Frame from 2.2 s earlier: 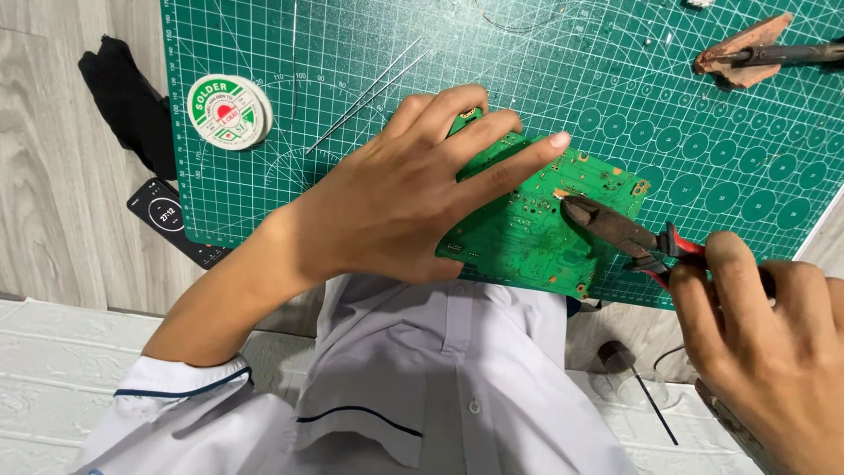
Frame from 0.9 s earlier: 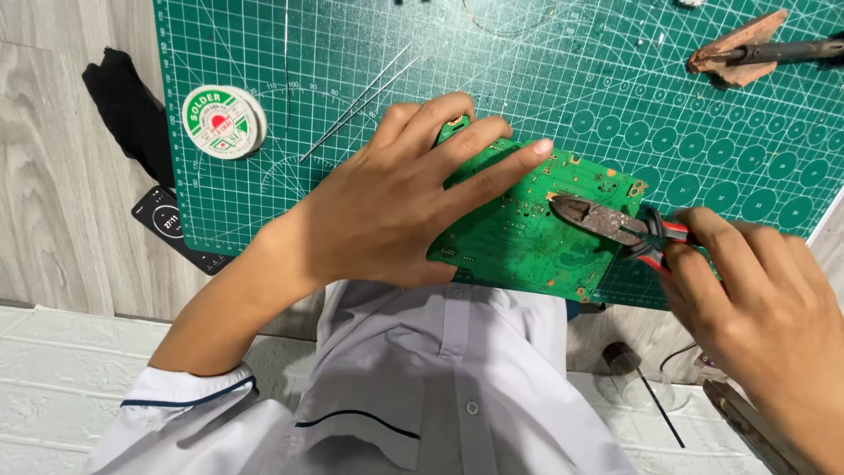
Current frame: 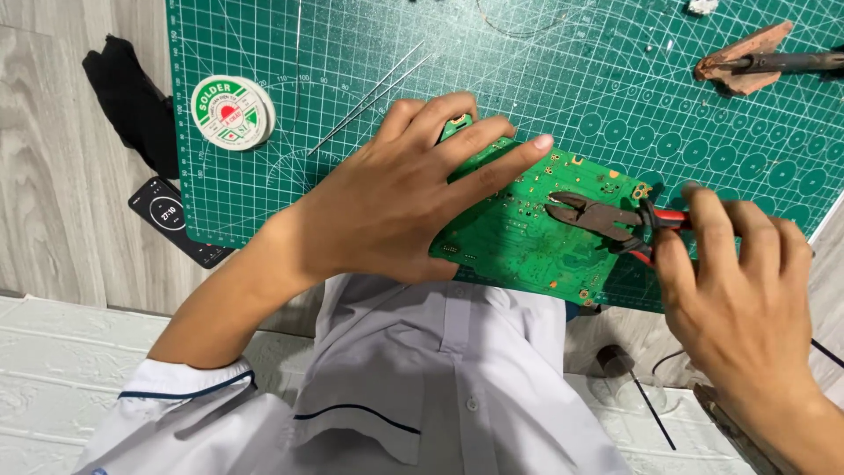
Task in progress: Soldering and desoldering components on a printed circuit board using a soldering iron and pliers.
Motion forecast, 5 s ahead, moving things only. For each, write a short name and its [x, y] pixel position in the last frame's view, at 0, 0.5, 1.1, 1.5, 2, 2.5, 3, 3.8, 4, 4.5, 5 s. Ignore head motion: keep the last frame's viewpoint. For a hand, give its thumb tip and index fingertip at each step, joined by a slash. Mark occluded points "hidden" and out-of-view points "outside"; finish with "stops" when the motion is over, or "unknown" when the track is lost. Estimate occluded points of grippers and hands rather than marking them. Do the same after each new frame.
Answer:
green rectangular circuit board: [538, 214] [542, 210] [540, 215] [540, 212] [548, 221] [548, 213] [564, 202] [570, 211] [571, 217] [562, 198] [544, 191]
red and black pliers: [644, 230] [646, 232] [645, 229] [646, 239] [660, 257] [666, 304] [658, 326] [649, 312] [644, 305] [611, 265] [611, 257]
left hand: [445, 259]/[544, 147] [456, 254]/[552, 135] [457, 259]/[539, 131] [452, 258]/[542, 150] [495, 281]/[510, 176] [521, 278]/[485, 152] [486, 231]/[452, 138] [455, 250]/[474, 226] [454, 271]/[497, 219] [452, 227]/[488, 199] [440, 196]/[465, 176]
right hand: [677, 239]/[680, 229] [681, 247]/[685, 246] [670, 251]/[686, 243] [681, 255]/[687, 261] [677, 296]/[679, 262] [649, 331]/[676, 268] [618, 325]/[619, 290] [621, 319]/[628, 277] [617, 306]/[627, 271] [612, 287]/[617, 248] [623, 281]/[620, 255]

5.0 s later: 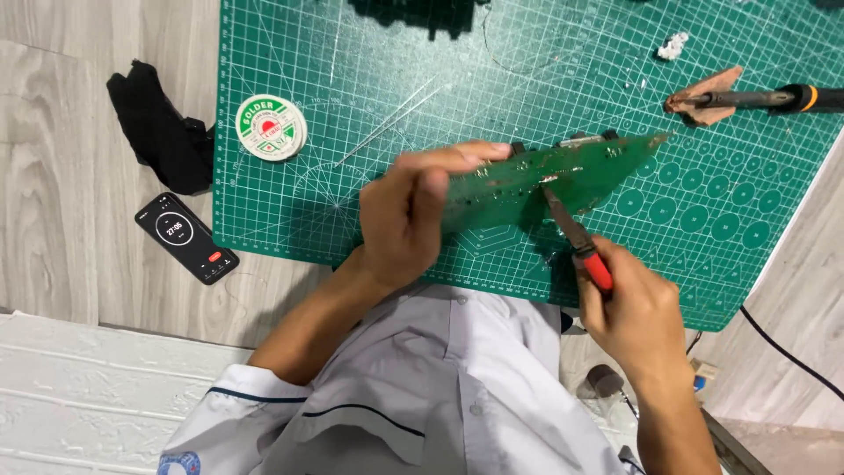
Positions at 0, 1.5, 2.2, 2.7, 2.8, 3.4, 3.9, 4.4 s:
green rectangular circuit board: [534, 183] [527, 178] [522, 189] [536, 201] [535, 194] [547, 194] [532, 201] [500, 231]
red and black pliers: [588, 256] [590, 249] [606, 271] [637, 278] [632, 278] [629, 252] [691, 301] [714, 290]
left hand: [451, 187]/[470, 173] [445, 162]/[462, 151] [450, 154]/[459, 122] [482, 222]/[476, 175] [479, 231]/[474, 183] [517, 295]/[519, 219] [487, 295]/[504, 293] [432, 156]/[452, 140]
right hand: [599, 277]/[596, 253] [592, 268]/[593, 231] [589, 285]/[590, 269] [619, 307]/[614, 267] [614, 310]/[615, 271] [620, 312]/[653, 304] [748, 344]/[760, 354] [761, 354]/[742, 337]

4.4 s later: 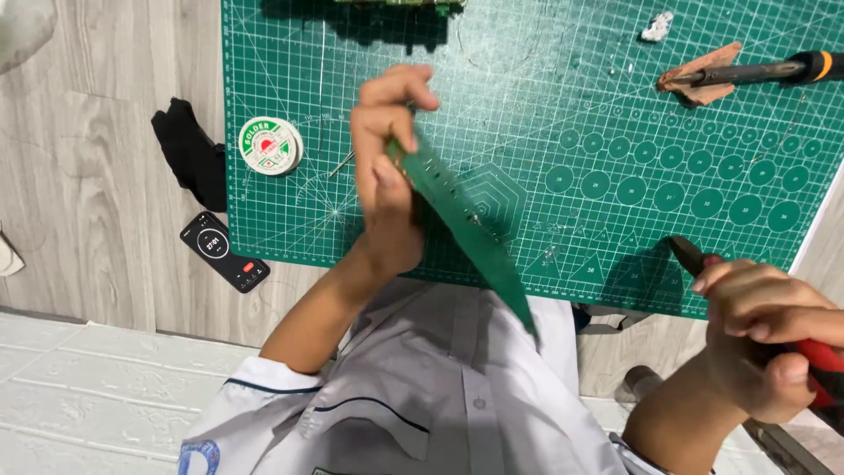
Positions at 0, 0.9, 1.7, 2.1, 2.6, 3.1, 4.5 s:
green rectangular circuit board: [464, 227] [508, 239] [516, 237] [520, 239] [521, 238] [521, 241] [525, 245]
red and black pliers: [732, 288] [599, 272] [585, 270] [593, 282] [580, 275] [589, 281] [693, 296]
left hand: [388, 161]/[419, 147] [532, 160]/[523, 153] [528, 162]/[501, 161] [529, 162]/[498, 160] [529, 162]/[500, 161] [530, 166]/[500, 163] [524, 166]/[511, 163]
right hand: [788, 355]/[767, 338] [618, 350]/[687, 335] [583, 327]/[644, 353] [578, 347]/[672, 383] [590, 332]/[646, 361] [586, 339]/[662, 358] [742, 391]/[762, 409]

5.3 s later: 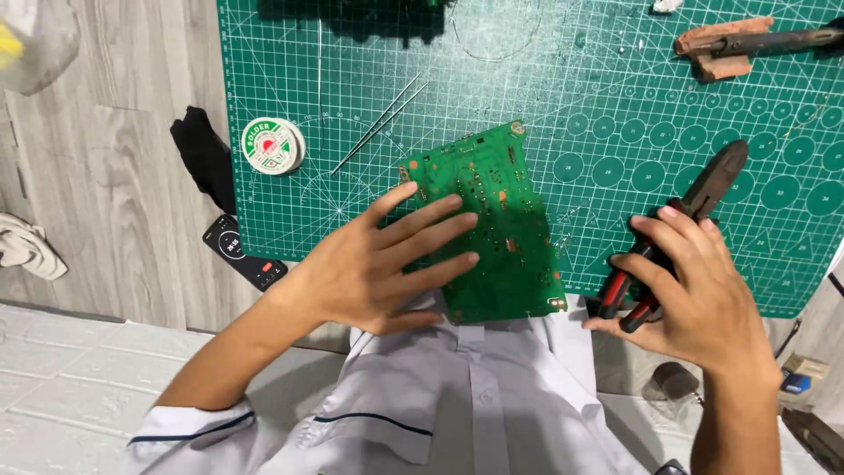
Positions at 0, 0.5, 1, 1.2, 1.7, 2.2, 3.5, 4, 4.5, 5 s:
green rectangular circuit board: [485, 224] [515, 200] [519, 210] [519, 209] [515, 207] [510, 214] [514, 213] [515, 203] [521, 217] [521, 217]
red and black pliers: [678, 224] [702, 201] [711, 231] [740, 244] [634, 219] [634, 224] [692, 210] stops
soldering iron with black and orange handle: [804, 40] [804, 40] [804, 40] [804, 40] [804, 40] [804, 40] [828, 41] [796, 142] [658, 253] [649, 262]
left hand: [439, 310]/[470, 256] [521, 286]/[513, 209] [473, 273]/[514, 165] [481, 272]/[510, 154] [494, 268]/[503, 156] [495, 275]/[495, 155] [468, 288]/[471, 194] [477, 292]/[460, 236] [474, 273]/[485, 263] [480, 273]/[487, 268]
right hand: [590, 322]/[622, 257] [672, 293]/[670, 246] [713, 278]/[736, 247] [742, 269]/[752, 256] [658, 229]/[672, 231] [662, 226]/[671, 232] outside outside [791, 281]/[759, 257] [771, 294]/[742, 266]

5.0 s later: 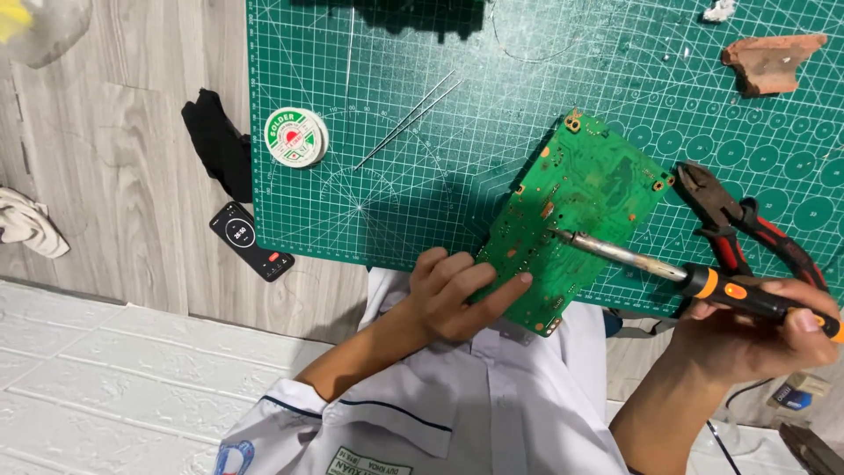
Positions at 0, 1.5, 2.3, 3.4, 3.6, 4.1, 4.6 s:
green rectangular circuit board: [564, 224] [572, 226] [535, 217] [536, 198] [542, 199] [566, 196] [548, 244]
red and black pliers: [736, 222] [736, 222] [736, 222] [736, 222] [736, 222] [743, 229] [764, 268]
soldering iron with black and orange handle: [686, 277] [659, 266] outside outside outside stops
left hand: [515, 277]/[527, 273] [513, 284]/[526, 279] [454, 286]/[479, 200] [481, 266]/[487, 175] [486, 270]/[483, 176] [532, 278]/[539, 178] [467, 272]/[531, 180]
right hand: [813, 318]/[784, 288] [818, 323]/[783, 290] outside outside outside [709, 285]/[775, 252] [766, 310]/[789, 249]

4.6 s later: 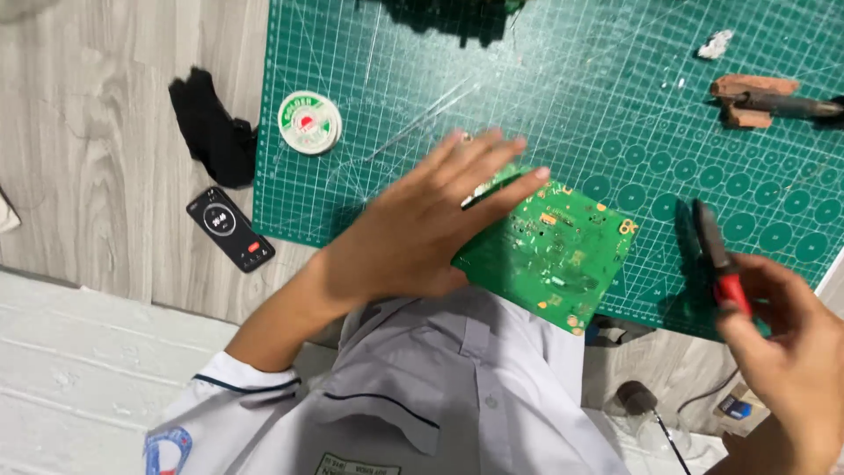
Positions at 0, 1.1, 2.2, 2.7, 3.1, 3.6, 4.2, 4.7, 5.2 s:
green rectangular circuit board: [538, 244] [506, 208] [485, 208] [488, 191] [518, 161] [532, 144] [530, 150] [477, 170] [581, 179]
red and black pliers: [725, 280] [694, 233] [639, 246] [597, 240] [568, 238] [575, 270] [548, 280] [578, 281] [705, 232]
left hand: [463, 265]/[541, 175] [345, 242]/[351, 236] [382, 260]/[387, 242] [479, 299]/[405, 168] [527, 275]/[495, 138] [511, 273]/[560, 152] [573, 279]/[563, 164] [514, 278]/[469, 168] [488, 275]/[492, 246]
right hand: [726, 317]/[747, 263] [700, 246]/[684, 240] [603, 268]/[631, 234] [578, 264]/[607, 234] [552, 264]/[572, 235] [568, 298]/[574, 245] [524, 316]/[554, 255] [565, 305]/[586, 251] [687, 254]/[729, 216]

